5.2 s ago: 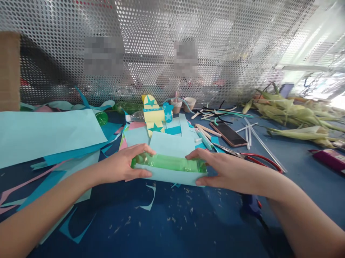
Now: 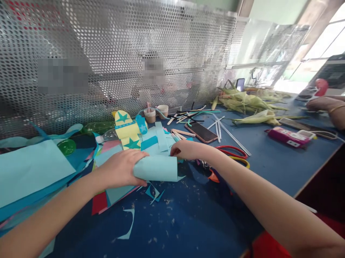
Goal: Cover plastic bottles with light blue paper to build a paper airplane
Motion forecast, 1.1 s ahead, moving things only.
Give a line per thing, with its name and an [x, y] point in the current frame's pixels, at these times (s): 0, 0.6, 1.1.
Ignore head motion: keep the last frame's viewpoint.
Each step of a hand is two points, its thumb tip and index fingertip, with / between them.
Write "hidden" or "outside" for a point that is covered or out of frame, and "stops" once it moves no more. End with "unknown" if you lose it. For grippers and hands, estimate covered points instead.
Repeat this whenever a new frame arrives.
light blue paper sheet: [153, 168] [153, 181] [148, 186]
translucent teal ruler: hidden [152, 163] [155, 170]
left hand: [145, 186]/[149, 160] [149, 198]/[148, 167] [137, 186]/[126, 151]
right hand: [175, 159]/[171, 159] [163, 169]/[166, 163] [163, 181]/[163, 170]

